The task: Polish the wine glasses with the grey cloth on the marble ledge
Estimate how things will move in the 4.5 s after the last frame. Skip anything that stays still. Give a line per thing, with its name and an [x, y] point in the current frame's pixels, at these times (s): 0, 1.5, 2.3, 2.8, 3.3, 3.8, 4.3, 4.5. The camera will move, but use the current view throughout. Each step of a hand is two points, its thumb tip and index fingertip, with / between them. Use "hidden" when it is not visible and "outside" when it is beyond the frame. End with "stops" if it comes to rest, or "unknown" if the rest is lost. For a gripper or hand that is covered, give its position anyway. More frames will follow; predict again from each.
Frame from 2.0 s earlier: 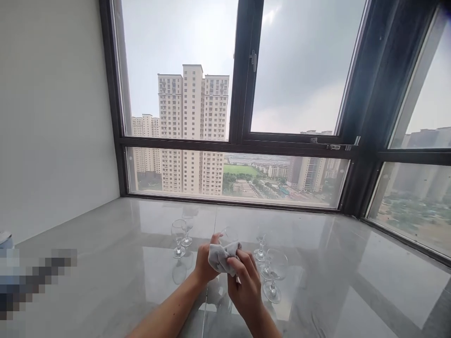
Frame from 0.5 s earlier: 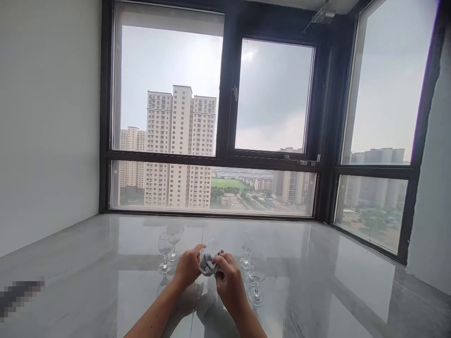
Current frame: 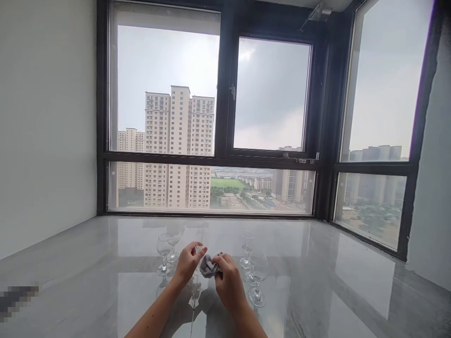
grey cloth: [208, 266] [208, 286] [205, 283] [204, 281] [204, 278] [206, 276] [209, 266] [213, 260]
clear wine glass: [202, 258] [202, 242] [221, 250] stops
clear wine glass: [163, 253] [163, 253] [161, 253] [183, 250] [193, 250] [198, 252] [203, 259] [207, 263]
left hand: [206, 246]/[204, 247] [203, 261]/[203, 264] [168, 252]/[154, 243] [185, 258]/[182, 246] [191, 260]/[189, 248] [196, 261]/[195, 246] [196, 270]/[201, 251] [201, 274]/[206, 254]
right hand: [223, 274]/[209, 264] [220, 279]/[210, 279] [220, 287]/[207, 277] [216, 286]/[207, 275] [215, 283]/[209, 272] [218, 280]/[212, 271] [223, 272]/[215, 261] [226, 266]/[221, 256]

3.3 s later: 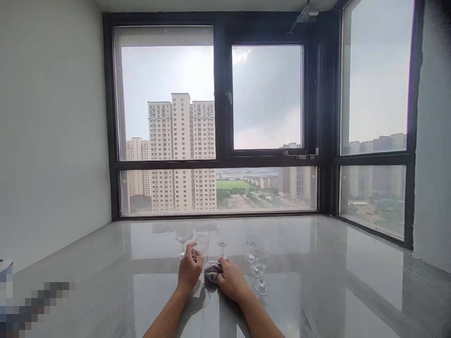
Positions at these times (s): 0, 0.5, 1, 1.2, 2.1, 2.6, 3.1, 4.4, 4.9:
grey cloth: [212, 272] [214, 270] [216, 261] [219, 255] [228, 244] [228, 245] [223, 252] [205, 291] [203, 288]
clear wine glass: [201, 247] [205, 249] [211, 255] [214, 258] [217, 259] [222, 262] hidden [227, 254] [227, 254]
clear wine glass: [183, 240] [183, 240] [183, 240] [183, 240] [183, 240] [183, 240] [183, 240] [189, 248] [189, 257]
left hand: [200, 256]/[197, 246] [204, 257]/[202, 243] [205, 265]/[209, 248] [209, 268]/[213, 250] [220, 260]/[217, 253] [221, 274]/[220, 267] unknown
right hand: [223, 276]/[217, 267] [226, 274]/[219, 266] [229, 265]/[221, 256] [231, 260]/[227, 251] [237, 254]/[235, 247] [238, 254]/[237, 245] [235, 262]/[233, 253] [221, 287]/[212, 281] [221, 291]/[204, 266]

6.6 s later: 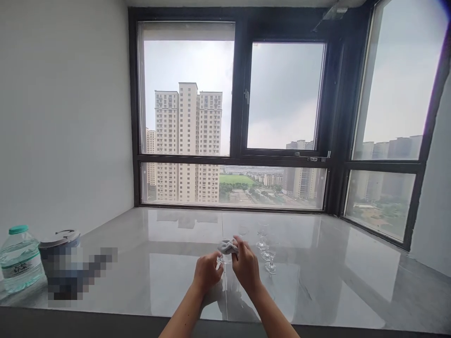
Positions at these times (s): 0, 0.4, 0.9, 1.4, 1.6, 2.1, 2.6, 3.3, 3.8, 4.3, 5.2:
grey cloth: [228, 247] [244, 257] [249, 262] [292, 268] [293, 266] [293, 267] stops
clear wine glass: [244, 241] [244, 241] [244, 241] [244, 241] [244, 241] [244, 241] [244, 241] [244, 241] [244, 241] [244, 243] [192, 240]
clear wine glass: [223, 253] [228, 257] [224, 253] [237, 261] [251, 262] [245, 256] [202, 231] [201, 233] [192, 232] [195, 228] [195, 228]
left hand: [220, 265]/[221, 262] [219, 263]/[218, 268] [222, 260]/[223, 262] [232, 271]/[233, 273] [245, 270]/[245, 273] [239, 264]/[236, 267] [199, 244]/[198, 246] [202, 251]/[201, 249] [200, 250]/[193, 245] [255, 274]/[247, 255] [197, 263]/[195, 257]
right hand: [237, 252]/[233, 238] [245, 262]/[250, 250] [249, 265]/[256, 253] [298, 271]/[305, 264] stops

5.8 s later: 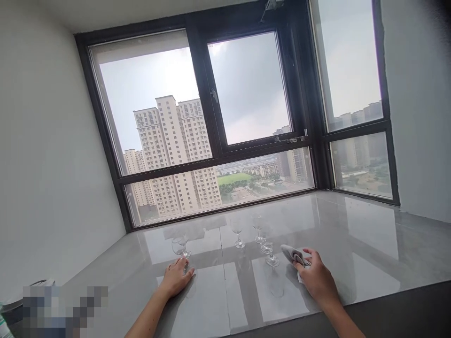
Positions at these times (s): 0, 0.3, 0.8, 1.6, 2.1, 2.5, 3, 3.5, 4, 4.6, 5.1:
clear wine glass: [237, 232] [237, 232] [237, 232] [183, 269] [173, 267] stops
clear wine glass: [269, 251] [269, 251] [269, 251] [269, 251] [269, 251] [269, 251] [268, 250] [208, 241] [201, 240] stops
clear wine glass: [264, 241] [264, 241] [264, 241] [264, 241] [264, 241] [264, 241] [264, 241] [264, 241] [264, 241] [262, 240] [200, 252]
left hand: [191, 270]/[188, 262] [191, 274]/[187, 262] [245, 262]/[239, 246] [194, 300]/[193, 283] [184, 296]/[182, 279] [252, 303]/[252, 282] [274, 277]/[279, 262] [216, 266]/[215, 255] [236, 267]/[230, 258] [276, 262]/[268, 252] [215, 273]/[208, 263]

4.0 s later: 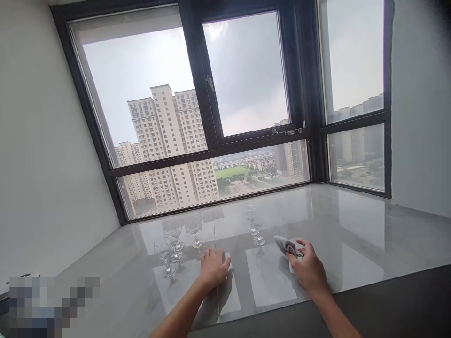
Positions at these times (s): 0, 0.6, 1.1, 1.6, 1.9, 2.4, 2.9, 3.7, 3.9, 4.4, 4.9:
grey cloth: [286, 247] [288, 247] [287, 248] [285, 246] [287, 249] [287, 248] [285, 249] [232, 243] [237, 243] [243, 242] [240, 248]
clear wine glass: [257, 230] [254, 232] [192, 244] stops
clear wine glass: [252, 221] [252, 221] [252, 221] [252, 221] [252, 221] [238, 234] [201, 261] [221, 248] [224, 246] [219, 241] [224, 241]
left hand: [228, 259]/[222, 249] [267, 254]/[260, 244] [207, 265]/[200, 254] [219, 271]/[211, 257] [260, 249]/[253, 235] [247, 251]/[247, 247] [204, 274]/[207, 282] [223, 257]/[224, 248] [221, 262]/[225, 254] [213, 245]/[213, 248] [228, 252]/[229, 252]
right hand: [289, 249]/[296, 242] [289, 249]/[296, 242] [289, 248]/[296, 243] [289, 249]/[295, 242] [290, 250]/[295, 242] [291, 250]/[296, 243] [288, 250]/[296, 244] [242, 249]/[237, 237] [245, 246]/[240, 236] [244, 244]/[248, 233] [236, 246]/[246, 231]

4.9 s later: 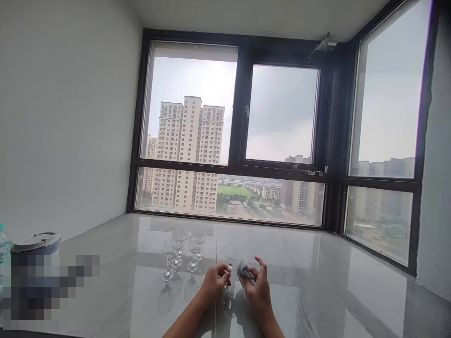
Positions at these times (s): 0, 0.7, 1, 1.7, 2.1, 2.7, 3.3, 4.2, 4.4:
grey cloth: [246, 273] [245, 272] [246, 271] [254, 268] [251, 269] [258, 268] [252, 269] stops
clear wine glass: [193, 253] [193, 253] [193, 253] [193, 253] [193, 253] [193, 253] [193, 253] [209, 245] [228, 252]
clear wine glass: [232, 261] [230, 267] [236, 272] [225, 260] [225, 262] [245, 249] stops
left hand: [232, 273]/[232, 274] [214, 267]/[223, 266] [221, 274]/[227, 276] [229, 268]/[228, 269] [230, 268]/[226, 270] [242, 263]/[244, 263] [206, 249]/[198, 240] [210, 249]/[204, 240] [226, 260]/[224, 249]
right hand: [243, 270]/[255, 257] [252, 278]/[253, 260] [252, 273]/[257, 257] [258, 270]/[265, 262] [258, 273]/[264, 262] [267, 271]/[272, 264] [260, 272]/[264, 263] [259, 272]/[261, 264] [257, 272]/[259, 262]

